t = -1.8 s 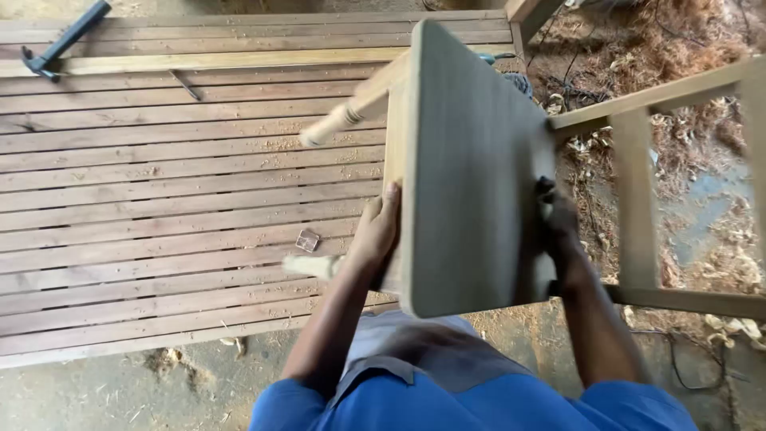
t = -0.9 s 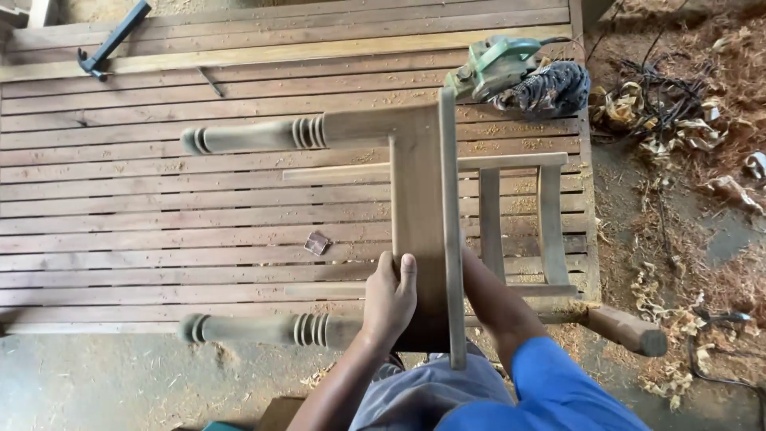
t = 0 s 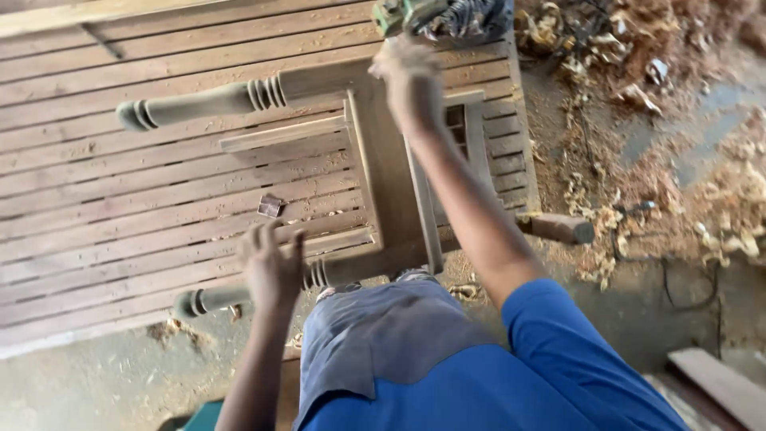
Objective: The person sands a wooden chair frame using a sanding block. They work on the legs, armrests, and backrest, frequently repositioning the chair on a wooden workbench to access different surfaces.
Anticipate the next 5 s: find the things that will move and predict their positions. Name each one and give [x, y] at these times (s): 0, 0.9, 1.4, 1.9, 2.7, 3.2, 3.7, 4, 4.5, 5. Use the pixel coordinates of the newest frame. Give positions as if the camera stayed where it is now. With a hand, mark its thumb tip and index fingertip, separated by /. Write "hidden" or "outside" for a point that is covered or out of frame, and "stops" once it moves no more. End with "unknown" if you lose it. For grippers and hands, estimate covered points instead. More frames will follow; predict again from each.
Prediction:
wooden chair with turned legs: [385, 162] [362, 152] [359, 137] [357, 146] [365, 162] [364, 156] [374, 165] [377, 176] [395, 172] [393, 166]
folded piece of sandpaper: hidden [393, 193] hidden hidden [388, 42] [398, 146] [408, 245] [373, 82] [384, 148] [396, 209]
left hand: [300, 230]/[276, 224] [252, 251]/[246, 254] [237, 255]/[237, 252] [227, 263]/[199, 250] [231, 255]/[217, 246] [238, 254]/[244, 259] [256, 254]/[251, 263] [244, 249]/[241, 255] [267, 247]/[260, 253] [302, 231]/[284, 227]
right hand: [373, 54]/[374, 71] [394, 207]/[383, 186] [372, 169]/[364, 142] [366, 142]/[349, 112] [378, 86]/[367, 52] [398, 192]/[384, 166] [406, 262]/[396, 238] [380, 116]/[367, 93] [381, 183]/[363, 162] [409, 226]/[387, 213]

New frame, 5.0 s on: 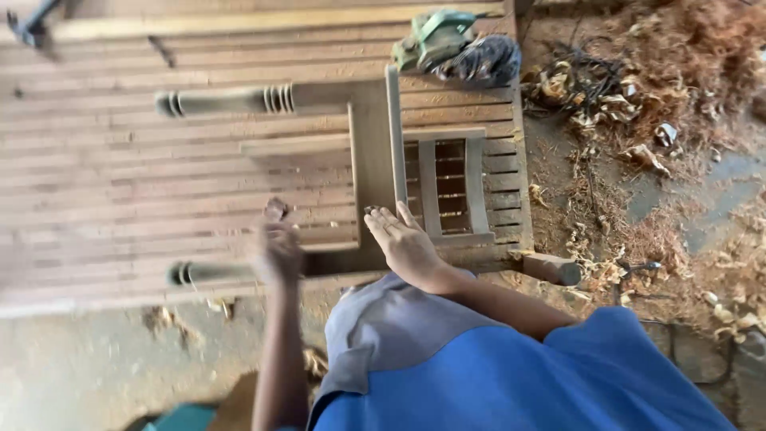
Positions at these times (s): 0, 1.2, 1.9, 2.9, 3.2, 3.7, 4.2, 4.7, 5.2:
wooden chair with turned legs: [375, 174] [361, 179] [359, 176] [368, 175] [365, 173] [363, 173] [362, 168] [362, 172] [357, 167]
folded piece of sandpaper: [372, 213] hidden hidden hidden [352, 90] [347, 92] [342, 93] [337, 94] [345, 87]
left hand: [286, 221]/[271, 214] [373, 116]/[377, 80] [349, 106]/[341, 77] [359, 91]/[368, 82] [343, 103]/[354, 90] [344, 73]/[344, 68] [332, 81]/[336, 70] [337, 101]/[344, 98] [294, 76]/[294, 77]
right hand: [383, 230]/[364, 215] [374, 132]/[387, 99] [370, 138]/[380, 105] [365, 138]/[377, 105] [366, 140]/[378, 107] [366, 137]/[379, 102] [365, 140]/[378, 105] [366, 141]/[378, 107] [364, 139]/[371, 103]

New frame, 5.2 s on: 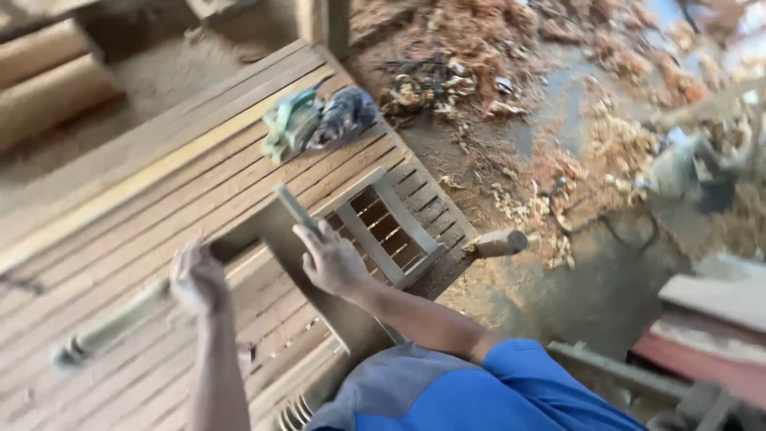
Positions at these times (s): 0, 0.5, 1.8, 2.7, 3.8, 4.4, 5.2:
wooden chair with turned legs: [317, 287] [325, 284] [324, 281] [324, 281] [328, 277] [329, 274] [325, 281]
folded piece of sandpaper: [259, 224] [263, 213] [273, 214] [269, 208] [234, 266] [233, 259] [219, 246]
left hand: [204, 241]/[205, 242] [272, 214]/[267, 209] [276, 226]/[274, 208] [271, 229]/[273, 206] [238, 270]/[244, 260] [229, 273]/[239, 263] [230, 254]/[225, 238]

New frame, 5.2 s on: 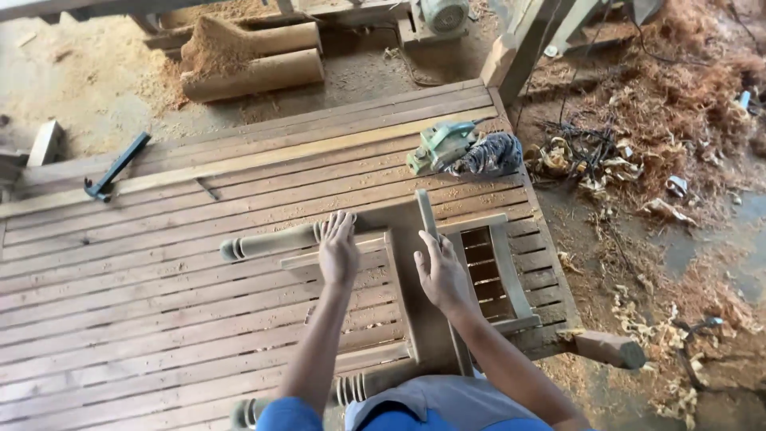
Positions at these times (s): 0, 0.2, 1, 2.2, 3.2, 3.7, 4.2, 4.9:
wooden chair with turned legs: [419, 287] [422, 292] [423, 294] [419, 291] [420, 291] [421, 298] [418, 298] [405, 304]
folded piece of sandpaper: [348, 219] hidden hidden hidden [405, 206] [432, 233] hidden hidden
left hand: [353, 230]/[355, 215] [403, 228]/[412, 208] [409, 224]/[399, 199] [384, 228]/[356, 211] [399, 217]/[409, 206] [417, 221]/[418, 210] [423, 253]/[418, 222] [305, 356]/[267, 371]
right hand: [417, 256]/[420, 232] [418, 254]/[426, 227] [422, 255]/[432, 225] [424, 255]/[434, 231] [431, 261]/[440, 239] [469, 241]/[463, 245] [456, 256]/[457, 254] [461, 278]/[453, 265]

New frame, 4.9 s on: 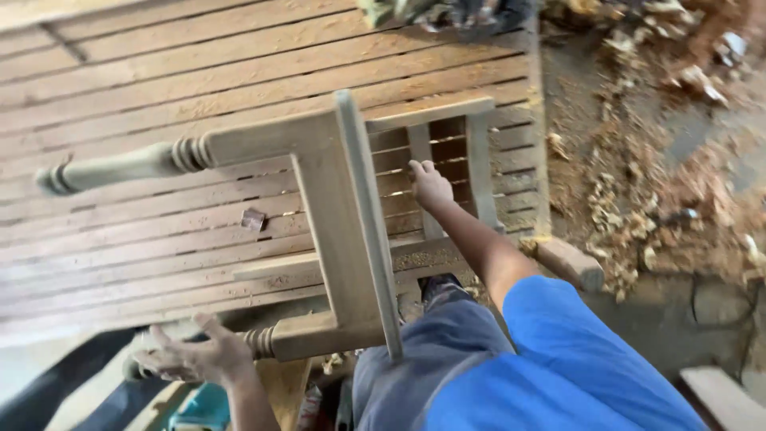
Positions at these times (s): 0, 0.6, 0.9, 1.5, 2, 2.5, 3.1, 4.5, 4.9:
wooden chair with turned legs: [341, 227] [356, 229] [351, 233] [323, 242] [318, 242] [315, 248] [294, 257] [366, 221] [361, 227]
folded piece of sandpaper: hidden hidden hidden [335, 265] [316, 271] [312, 144] [236, 151] [257, 138] [249, 142]
left hand: [194, 316]/[152, 329] [215, 310]/[193, 313] [244, 306]/[228, 291] [192, 332]/[183, 310] [184, 335]/[181, 331] [180, 334]/[179, 339] [167, 334]/[169, 338] [134, 319]/[137, 322] [130, 320]/[133, 323]
right hand: [420, 186]/[412, 168] [410, 132]/[412, 137] [319, 109]/[319, 106] [307, 281]/[322, 251] [305, 276]/[317, 262] [302, 161]/[298, 142] [243, 174]/[231, 153] [247, 165]/[258, 144] [235, 158]/[224, 135]

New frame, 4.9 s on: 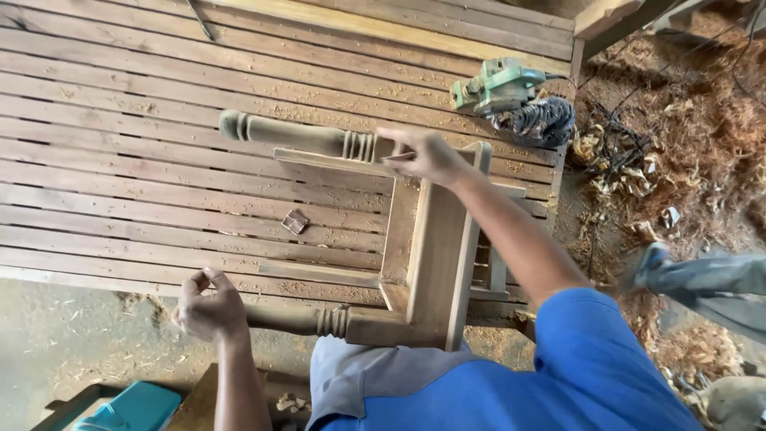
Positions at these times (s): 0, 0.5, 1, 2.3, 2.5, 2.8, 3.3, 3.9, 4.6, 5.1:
wooden chair with turned legs: [440, 249] [440, 250] [442, 248] [438, 260] [434, 252] [431, 242] [434, 235] [427, 243] [435, 238] [435, 247]
folded piece of sandpaper: [401, 156] [412, 135] [430, 145] [442, 270] [444, 291] [431, 317] [433, 252] [429, 213] [431, 290] [362, 340]
left hand: [208, 270]/[208, 274] [210, 271]/[211, 274] [211, 271]/[213, 274] [336, 198]/[323, 165] [446, 196]/[456, 164] [397, 133]/[377, 116] [326, 112]/[308, 126] [321, 109]/[310, 118] stops
right hand: [384, 163]/[385, 144] [393, 144]/[408, 135] [409, 159]/[420, 148] [496, 229]/[505, 225] [437, 284]/[457, 273] [419, 318]/[439, 307] [424, 249]/[437, 239] [420, 214]/[428, 200] [416, 296]/[425, 283] [376, 354]/[372, 335]

